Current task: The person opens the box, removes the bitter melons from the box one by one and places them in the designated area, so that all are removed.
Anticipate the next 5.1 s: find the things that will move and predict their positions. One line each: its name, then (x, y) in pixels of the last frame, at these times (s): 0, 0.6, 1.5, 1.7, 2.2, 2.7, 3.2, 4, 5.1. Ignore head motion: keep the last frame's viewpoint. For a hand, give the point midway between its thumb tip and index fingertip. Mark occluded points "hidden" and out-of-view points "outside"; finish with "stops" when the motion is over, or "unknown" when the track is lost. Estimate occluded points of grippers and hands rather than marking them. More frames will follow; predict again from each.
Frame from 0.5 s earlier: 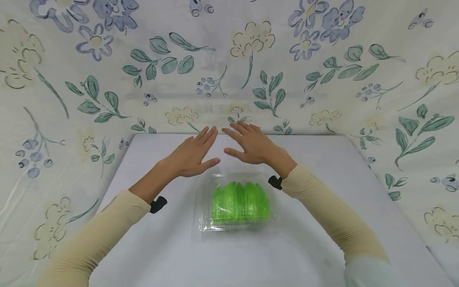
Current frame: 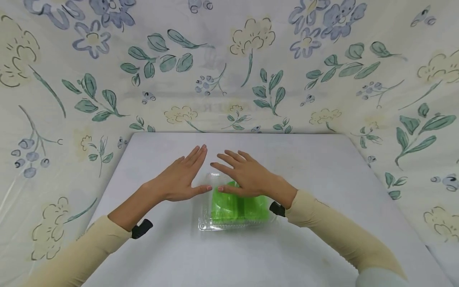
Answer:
left hand: (204, 168) (200, 203) (200, 209) (201, 210) (200, 210) (201, 210) (201, 210) (202, 211) (210, 207)
right hand: (210, 176) (203, 206) (202, 217) unknown

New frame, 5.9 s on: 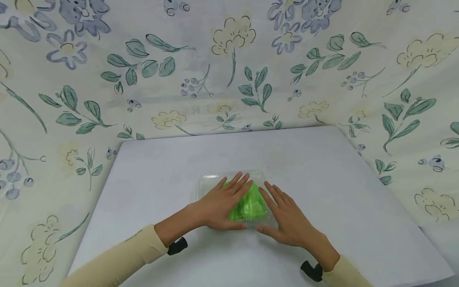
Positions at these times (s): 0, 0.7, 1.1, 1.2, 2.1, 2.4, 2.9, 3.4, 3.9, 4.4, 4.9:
left hand: (245, 204) (264, 203) (268, 206) (268, 207) (265, 207) (267, 207) (265, 206) (266, 204) (265, 203) (233, 195) (196, 200)
right hand: (254, 208) (263, 210) (263, 208) (264, 209) (264, 210) (263, 215) (269, 207) (271, 206) (268, 208) (267, 207) (267, 204)

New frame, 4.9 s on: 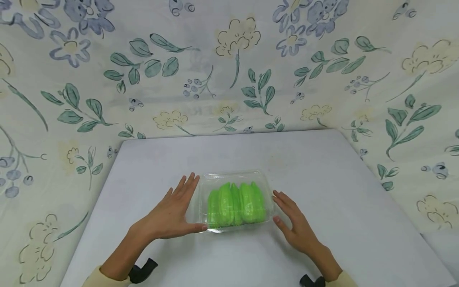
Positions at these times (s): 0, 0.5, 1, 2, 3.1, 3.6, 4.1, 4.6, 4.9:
clear plastic clamshell box: (235, 200) (235, 200) (235, 199) (236, 195) (233, 186) (232, 184) stops
right hand: (269, 207) (270, 201) (267, 202) (270, 174) (265, 156) (262, 154) (258, 154) stops

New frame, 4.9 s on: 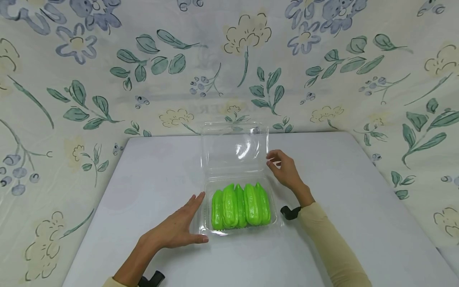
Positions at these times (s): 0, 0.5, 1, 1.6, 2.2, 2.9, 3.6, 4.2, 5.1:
right hand: (263, 159) (261, 161) (260, 164) (260, 164) (262, 160) (265, 170) (257, 184) (247, 198) (241, 201)

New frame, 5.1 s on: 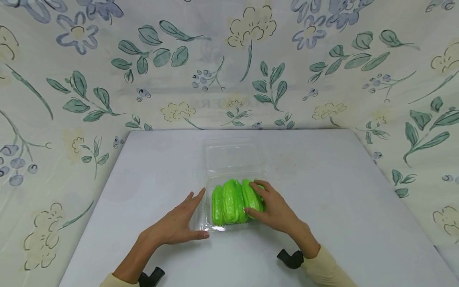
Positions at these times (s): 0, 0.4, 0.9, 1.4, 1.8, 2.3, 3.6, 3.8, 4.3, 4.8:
green bitter melon: (252, 199) (253, 197) (260, 193) (270, 189) (276, 186) (282, 187) (286, 196) stops
right hand: (242, 197) (245, 195) (252, 191) (262, 186) (268, 184) (274, 184) (278, 192) (278, 192) (279, 190) (276, 186)

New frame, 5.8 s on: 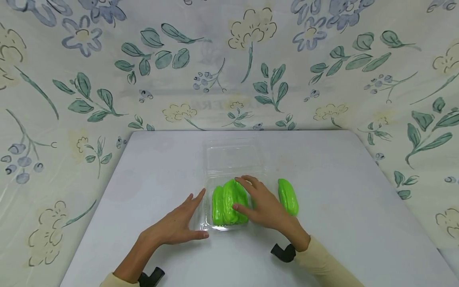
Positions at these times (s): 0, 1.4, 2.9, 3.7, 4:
green bitter melon: (230, 203) (232, 201) (271, 178) (295, 181) (300, 183)
right hand: (229, 193) (222, 204) (265, 178) (289, 179) (294, 181)

